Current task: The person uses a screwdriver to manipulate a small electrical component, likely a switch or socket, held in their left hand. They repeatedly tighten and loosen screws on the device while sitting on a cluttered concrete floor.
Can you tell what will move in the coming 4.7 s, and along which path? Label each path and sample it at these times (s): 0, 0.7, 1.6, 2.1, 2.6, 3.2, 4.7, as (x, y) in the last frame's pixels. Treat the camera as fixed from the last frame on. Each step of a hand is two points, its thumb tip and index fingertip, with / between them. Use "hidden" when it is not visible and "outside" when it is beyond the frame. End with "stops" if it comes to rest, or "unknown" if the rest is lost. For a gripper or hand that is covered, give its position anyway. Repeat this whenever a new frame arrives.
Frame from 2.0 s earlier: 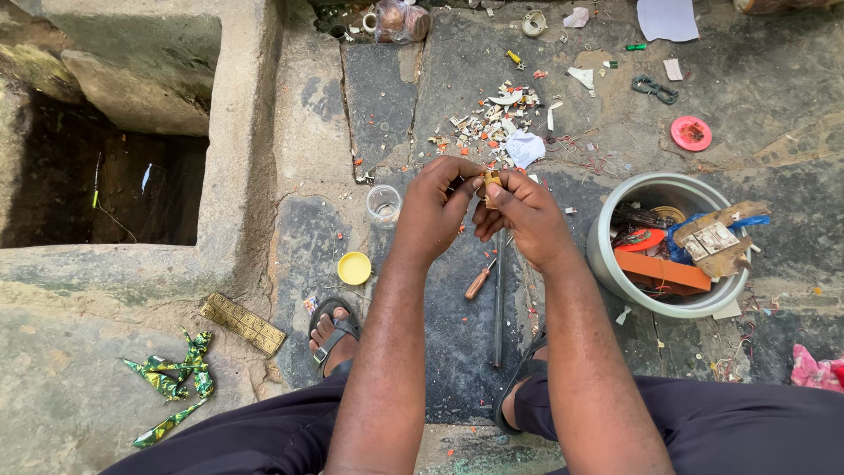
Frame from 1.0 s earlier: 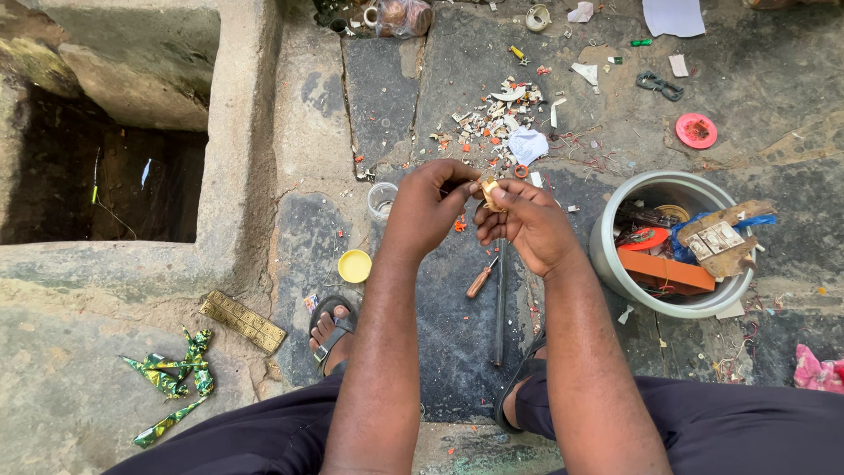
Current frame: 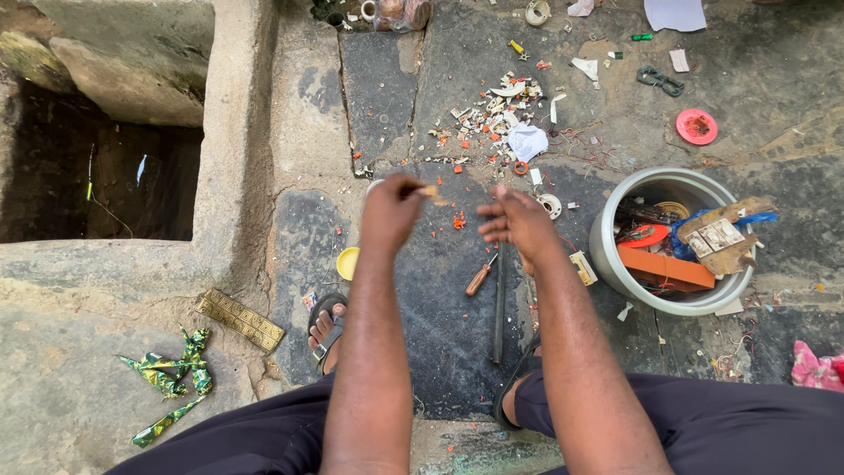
small brass contact piece: (434, 195) (375, 196) stops
cream switch socket with red wire: (582, 269) (582, 269) (582, 269) (582, 269) (582, 269) (582, 269) (500, 250)
orange plastic fragments: (459, 220) (459, 220) (472, 174) hidden hidden hidden hidden
left hand: (423, 197)/(422, 193) (363, 183)/(361, 187) (432, 233)/(430, 236) (425, 230)/(423, 236) (462, 230)/(458, 234) (522, 273)/(514, 270) (457, 271)/(456, 271)
right hand: (500, 189)/(488, 194) (500, 223)/(495, 229) (460, 217)/(464, 191) (461, 216)/(465, 189) (518, 244)/(536, 241) (532, 285)/(545, 279) (507, 269)/(505, 259)

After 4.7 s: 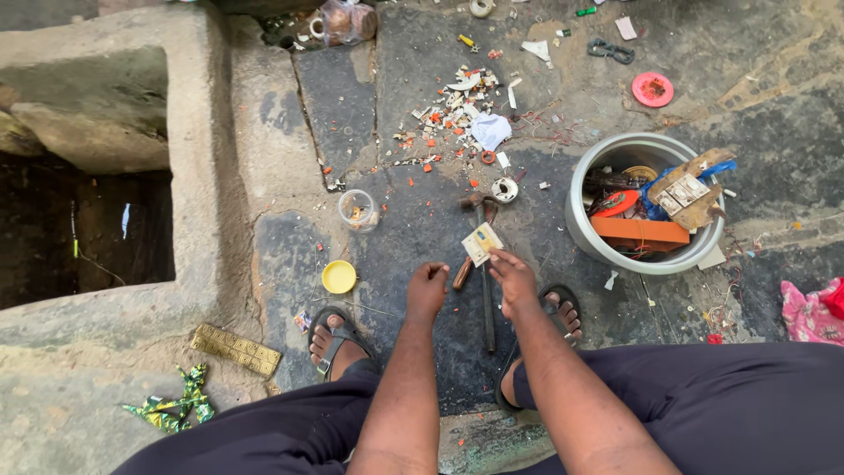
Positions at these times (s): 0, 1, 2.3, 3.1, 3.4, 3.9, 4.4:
cream switch socket with red wire: (483, 243) (447, 241) (434, 185) (426, 196) (416, 210) (420, 202) (396, 171)
orange-handled screwdriver: (464, 270) (464, 270) (464, 270) (464, 270) (464, 270) (460, 253) (448, 272)
left hand: (446, 268)/(445, 269) (427, 250)/(436, 236) (417, 193)/(419, 186) (402, 192)/(421, 196) (396, 196)/(415, 203) (391, 194)/(419, 197) (367, 173)/(400, 168)
right hand: (494, 260)/(491, 251) (478, 220)/(462, 225) (457, 198)/(453, 185) (439, 190)/(441, 187) (469, 189)/(462, 194) (443, 269)/(461, 246) (445, 262)/(461, 245)

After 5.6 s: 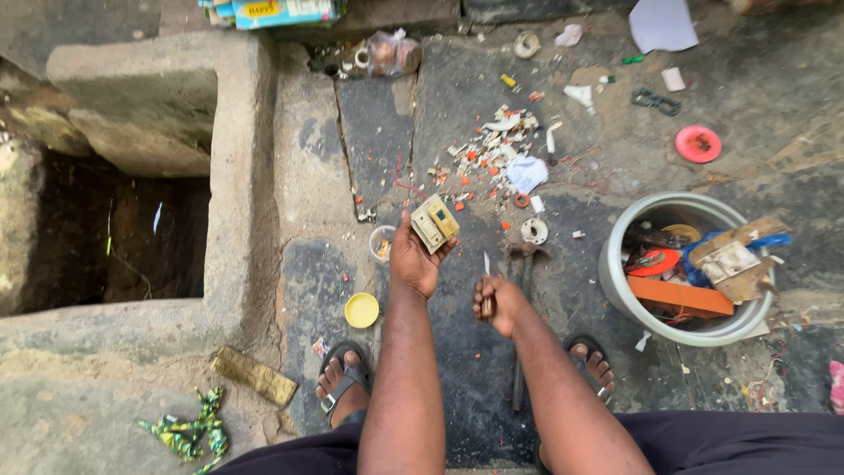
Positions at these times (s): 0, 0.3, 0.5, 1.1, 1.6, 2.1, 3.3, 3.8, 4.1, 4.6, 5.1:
cream switch socket with red wire: (434, 223) (430, 172) (422, 150) (440, 165) (437, 162) (434, 164) (453, 176) stops
orange-handled screwdriver: (487, 288) (487, 145) (528, 159) (530, 226) (526, 227) (526, 224) (525, 225) (531, 211) (544, 193) (510, 197) (515, 203)
left hand: (403, 215)/(432, 208) (396, 160)/(429, 151) (380, 131)/(420, 122) (395, 156)/(437, 141) (393, 157)/(430, 134) (395, 157)/(429, 132) (422, 162)/(438, 154) stops
right hand: (487, 293)/(485, 290) (491, 159)/(493, 160) (536, 169)/(551, 152) (542, 223)/(534, 232) (535, 214)/(518, 234) (535, 210)/(517, 233) (531, 239)/(541, 236) (536, 224)/(564, 217) (566, 210)/(564, 184) (553, 224)/(540, 192) (540, 215)/(542, 200)

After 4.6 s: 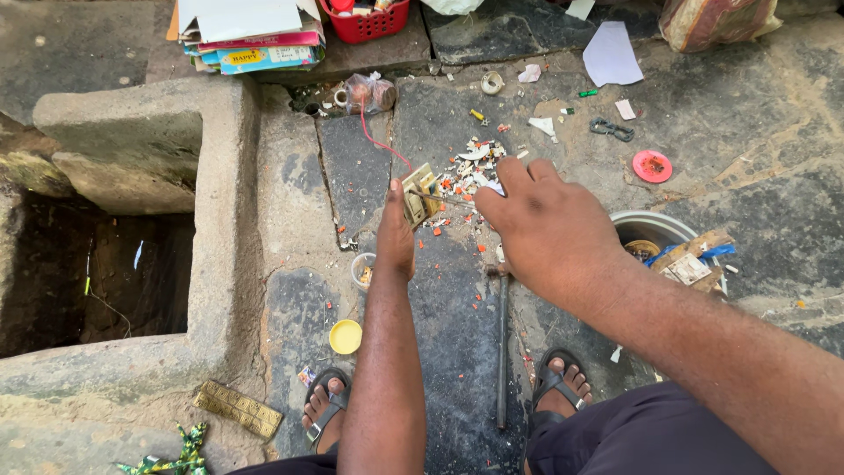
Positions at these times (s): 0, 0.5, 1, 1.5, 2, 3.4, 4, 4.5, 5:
orange-handled screwdriver: (472, 205) (477, 209) (487, 202) (487, 201) (489, 200) (487, 209) (483, 202) (484, 201) (506, 181)
right hand: (513, 230)/(499, 202) (500, 222)/(501, 209) (496, 219)/(513, 204) (492, 219)/(516, 203) (500, 222)/(524, 201) (505, 229)/(511, 203) (513, 223)/(509, 192) (514, 225)/(515, 195) (524, 197)/(531, 181)

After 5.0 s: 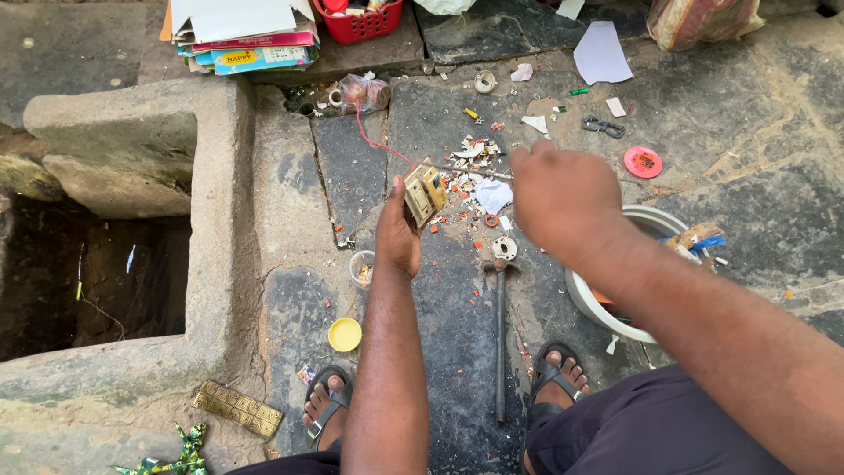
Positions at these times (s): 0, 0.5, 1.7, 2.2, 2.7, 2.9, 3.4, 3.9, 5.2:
cream switch socket with red wire: (423, 194) (412, 184) (409, 185) (409, 191) (407, 193) (403, 193) (406, 192) (410, 195) (415, 198)
orange-handled screwdriver: (504, 177) (499, 193) (492, 191) (495, 201) (492, 194) (487, 191) (485, 200) (475, 197) (482, 205)
left hand: (394, 178)/(420, 165) (379, 178)/(394, 171) (378, 181)/(387, 178) (388, 183)/(392, 189) (387, 183)/(391, 190) (384, 185)/(386, 194) (385, 194)/(385, 187) (390, 198)/(394, 191) (397, 197)/(402, 193)
right hand: (521, 193)/(528, 177) (517, 212)/(516, 191) (516, 209)/(502, 190) (513, 211)/(521, 206) (505, 216)/(508, 188) (510, 217)/(508, 198) (503, 210)/(506, 196) (513, 212)/(508, 202) (520, 218)/(510, 200)

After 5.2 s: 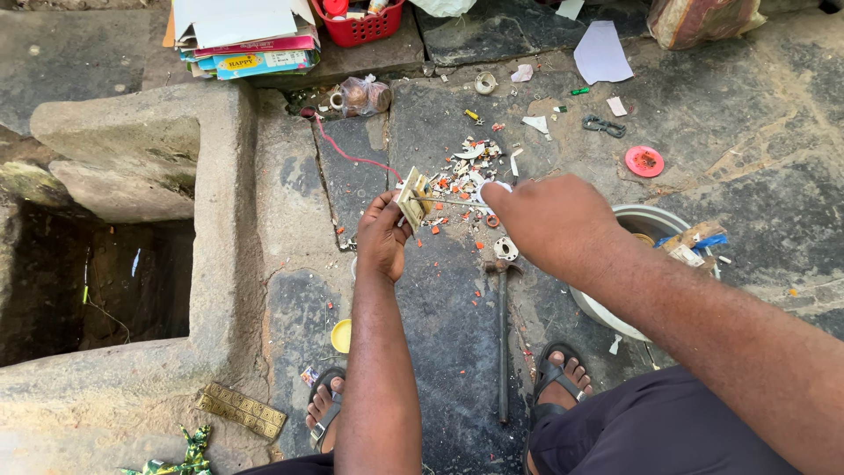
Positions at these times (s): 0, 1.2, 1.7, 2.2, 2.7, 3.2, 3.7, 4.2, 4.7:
cream switch socket with red wire: (414, 199) (418, 203) (416, 201) (419, 207) (435, 221) (435, 222) (438, 218) (441, 209) (446, 207)
left hand: (396, 198)/(401, 194) (400, 200)/(406, 197) (397, 198)/(404, 195) (401, 198)/(408, 197) (417, 206)/(427, 207) (416, 202)/(426, 206) (419, 211)/(429, 206) (423, 203)/(430, 203) (429, 200)/(436, 207)
right hand: (517, 217)/(508, 200) (510, 221)/(523, 204) (508, 227)/(497, 206) (495, 225)/(508, 209) (504, 214)/(505, 206) (502, 216)/(503, 210) (509, 194)/(510, 189) (443, 236)/(446, 187) (440, 222)/(443, 201)

